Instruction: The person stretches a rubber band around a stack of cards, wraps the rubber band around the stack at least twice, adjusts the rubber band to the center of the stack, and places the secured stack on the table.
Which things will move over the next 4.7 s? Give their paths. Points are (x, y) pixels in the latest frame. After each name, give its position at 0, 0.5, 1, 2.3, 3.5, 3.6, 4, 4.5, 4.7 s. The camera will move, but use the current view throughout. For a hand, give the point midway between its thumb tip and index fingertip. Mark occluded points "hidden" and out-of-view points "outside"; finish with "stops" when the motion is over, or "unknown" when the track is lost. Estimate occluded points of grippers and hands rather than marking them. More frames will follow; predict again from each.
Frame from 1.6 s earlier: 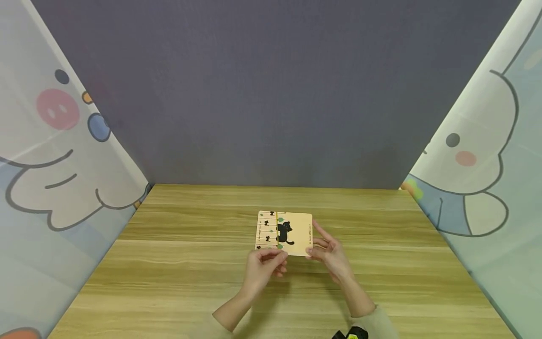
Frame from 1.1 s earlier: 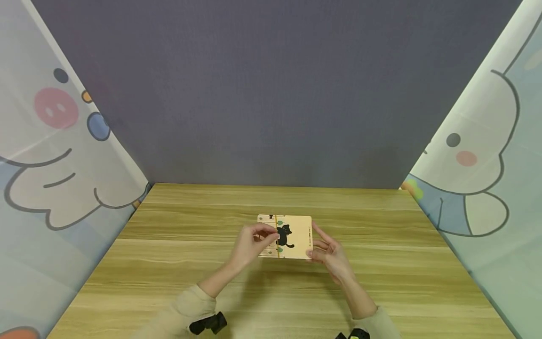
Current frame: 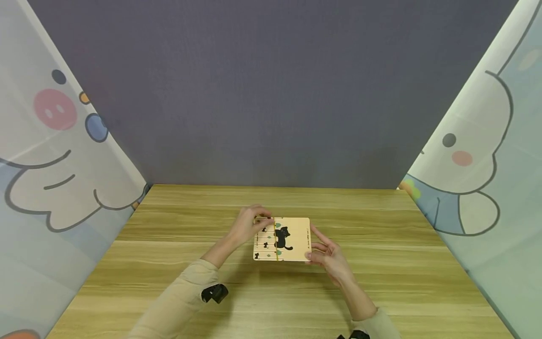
yellow rubber band: (275, 239) (274, 240) (274, 245) (277, 243) (277, 241) (278, 241) (280, 237) (282, 231) (284, 229)
left hand: (273, 223) (274, 225) (277, 229) (279, 225) (282, 224) (281, 221) (275, 216) (273, 230) (275, 238)

